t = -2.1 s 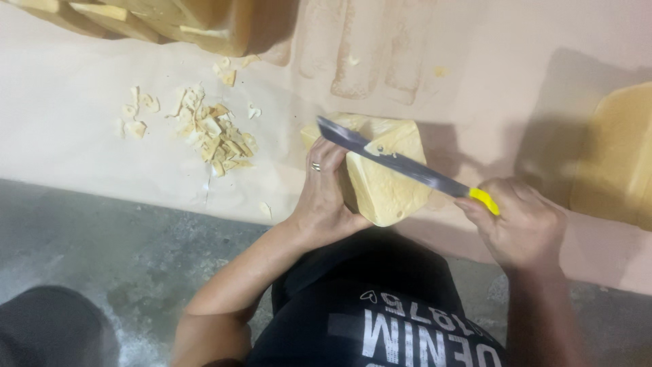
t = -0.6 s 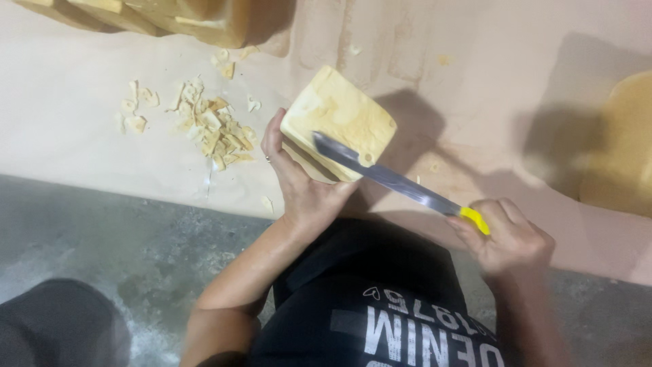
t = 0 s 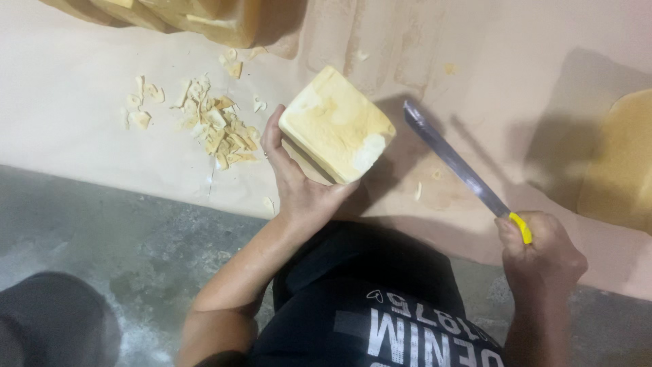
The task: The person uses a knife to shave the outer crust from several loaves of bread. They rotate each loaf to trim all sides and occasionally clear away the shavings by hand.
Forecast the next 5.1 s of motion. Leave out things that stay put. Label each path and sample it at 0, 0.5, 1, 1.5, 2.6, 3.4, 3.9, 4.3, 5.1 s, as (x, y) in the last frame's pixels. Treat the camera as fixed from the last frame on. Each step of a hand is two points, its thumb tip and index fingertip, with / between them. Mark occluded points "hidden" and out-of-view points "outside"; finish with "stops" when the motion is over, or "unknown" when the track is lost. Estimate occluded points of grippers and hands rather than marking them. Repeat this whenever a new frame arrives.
long knife with yellow and green handle: (484, 192) (369, 194) (590, 161) (432, 158) (536, 123) (399, 125) (465, 163) (442, 156) (339, 124)
rectangular golden loaf: (336, 126) (356, 131) (352, 137) (341, 136) (378, 155) (293, 140) (304, 125) (324, 129) (442, 151)
left hand: (360, 166)/(273, 113) (380, 183)/(301, 119) (372, 179)/(296, 116) (359, 176)/(282, 113) (381, 195)/(330, 124) (245, 124)/(275, 63) (200, 78)/(246, 45) (258, 80)/(297, 55) (409, 160)/(401, 131)
right hand: (504, 219)/(516, 223) (397, 194)/(406, 158) (449, 160)/(456, 153) (438, 182)/(448, 171) (413, 163)/(419, 153) (412, 158)/(418, 148) (459, 182)/(471, 177) (403, 153)/(409, 114) (447, 185)/(478, 131)

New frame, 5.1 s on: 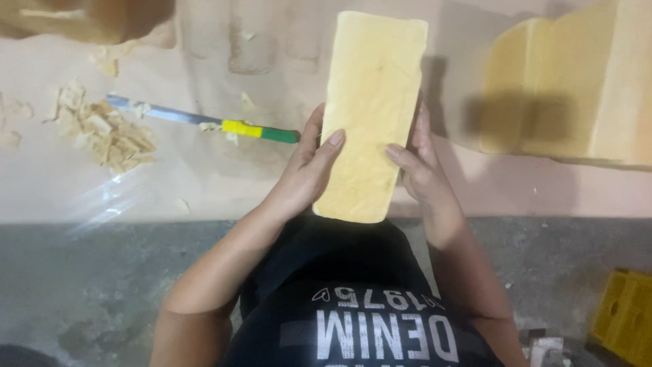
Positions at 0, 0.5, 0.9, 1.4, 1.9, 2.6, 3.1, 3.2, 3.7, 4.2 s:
long knife with yellow and green handle: (204, 120) (204, 120) (204, 120) (209, 116) (249, 107) (332, 122) (424, 164) (423, 167) (422, 169) (443, 160)
rectangular golden loaf: (372, 117) (381, 116) (372, 147) (394, 142) (394, 142) (394, 142) (370, 144) stops
left hand: (341, 134)/(332, 105) (350, 135)/(337, 110) (379, 188)/(359, 155) (346, 213)/(345, 197) (253, 143)/(235, 109) (299, 120)/(303, 113) (338, 128)/(346, 115) (343, 129)/(349, 116) stops
right hand: (389, 151)/(409, 87) (403, 139)/(411, 95) (397, 137)/(396, 120) (269, 151)/(253, 121) (300, 167)/(297, 151) (373, 187)/(366, 171) (455, 195)/(461, 182) (454, 198)/(460, 186) (450, 197)/(457, 185) (459, 190)/(464, 174)

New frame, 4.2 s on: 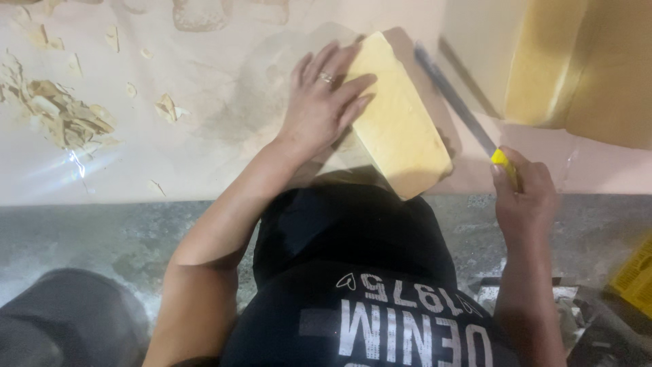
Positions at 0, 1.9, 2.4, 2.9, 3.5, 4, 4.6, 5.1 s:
long knife with yellow and green handle: (482, 138) (411, 96) (458, 93) (470, 31) (323, 26) (347, 70) (506, 52) (480, 43)
rectangular golden loaf: hidden hidden hidden hidden outside outside outside (358, 17)
left hand: (364, 97)/(368, 80) (340, 171)/(339, 134) (293, 111)/(270, 68) (164, 32)/(102, 2) outside unknown
right hand: (494, 169)/(504, 151) (451, 128)/(462, 99) (463, 129)/(482, 104) (443, 94)/(463, 80) (355, 77)/(358, 52) (385, 110)/(388, 98) (488, 83)/(507, 85) (474, 75)/(489, 75)

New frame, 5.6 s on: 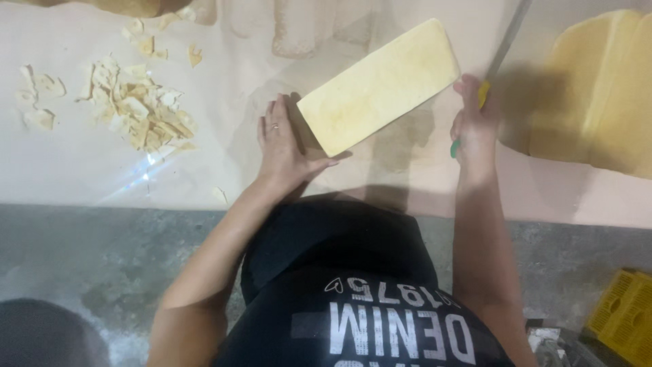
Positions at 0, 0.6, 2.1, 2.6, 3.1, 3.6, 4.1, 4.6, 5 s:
long knife with yellow and green handle: (494, 69) (451, 104) (407, 147) (421, 138) (392, 164) (395, 169) (415, 177) (453, 162) (434, 150)
rectangular golden loaf: (377, 89) (341, 123) (316, 143) (328, 145) (341, 146) (341, 148) (339, 151) (337, 149) (321, 124)
left hand: (339, 163)/(278, 95) (314, 182)/(258, 90) (327, 198)/(309, 79) (334, 197)/(287, 88) (363, 199)/(317, 112) (361, 200)/(322, 116) (365, 205)/(330, 127) (358, 201)/(315, 121) (348, 172)/(269, 85)
right hand: (470, 84)/(465, 84) (427, 127)/(422, 131) (429, 170)/(453, 157) (448, 154)/(457, 158) (420, 187)/(456, 182) (427, 194)/(457, 192) (439, 195)/(463, 195) (471, 194)/(486, 199) (465, 180)/(462, 183)

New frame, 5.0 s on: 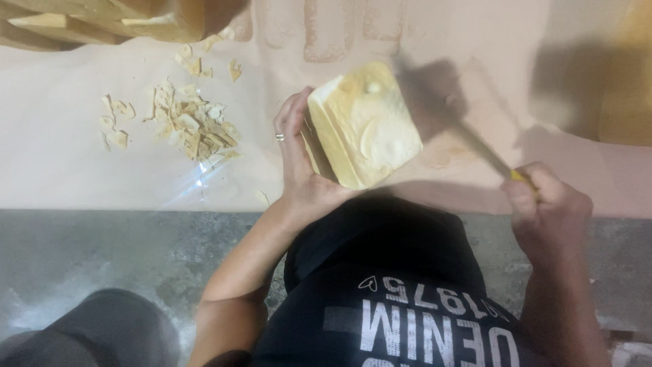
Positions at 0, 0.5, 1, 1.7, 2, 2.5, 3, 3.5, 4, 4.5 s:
long knife with yellow and green handle: (479, 145) (495, 105) (449, 126) (437, 147) (451, 151) (452, 155) (451, 148) (452, 156) (451, 154) (466, 152)
rectangular golden loaf: (359, 127) (356, 126) (372, 107) (377, 111) (383, 114) (373, 115) (371, 119) (375, 119) (374, 119) (374, 125)
left hand: (386, 173)/(306, 97) (274, 92)/(312, 86) (406, 171)/(320, 98) (406, 163)/(337, 104) (410, 168)/(342, 109) (397, 165)/(328, 107) (398, 169)/(335, 108) (401, 169)/(334, 108) (397, 170)/(331, 106) (396, 181)/(338, 111)
right hand: (517, 175)/(515, 178) (483, 167)/(461, 147) (429, 144)/(431, 126) (475, 175)/(507, 168) (482, 174)/(511, 173) (480, 175)/(505, 171) (480, 168)/(508, 165) (486, 179)/(511, 174) (485, 176)/(510, 172) (485, 163)/(521, 161)

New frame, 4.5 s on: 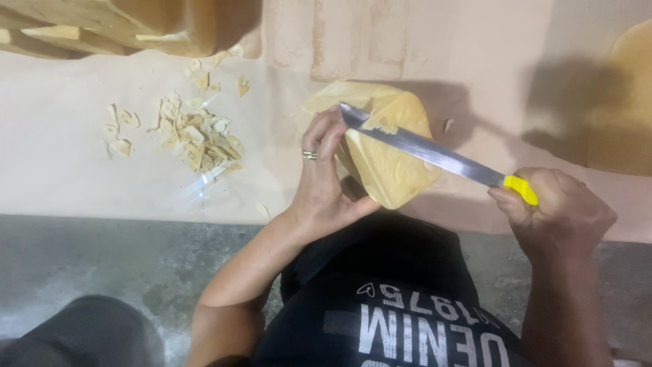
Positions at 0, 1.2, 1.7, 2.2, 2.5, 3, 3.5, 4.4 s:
long knife with yellow and green handle: (464, 167) (430, 189) (413, 174) (413, 168) (478, 165) (463, 107) (438, 140) (405, 154)
rectangular golden loaf: (379, 138) (320, 116) (322, 117) (318, 119) (308, 121) (358, 144) (360, 137) (350, 131)
left hand: (397, 193)/(347, 123) (354, 159)/(253, 121) (356, 161)/(253, 124) (354, 161)/(250, 123) (348, 157)/(244, 123) (310, 157)/(290, 125) (390, 187)/(333, 103) (391, 168)/(309, 113)
right hand: (481, 179)/(516, 178) (462, 206)/(481, 199) (452, 198)/(475, 192) (448, 193)/(471, 186) (506, 196)/(514, 203) (434, 182)/(435, 147) (425, 162)/(428, 137) (436, 179)/(456, 170)

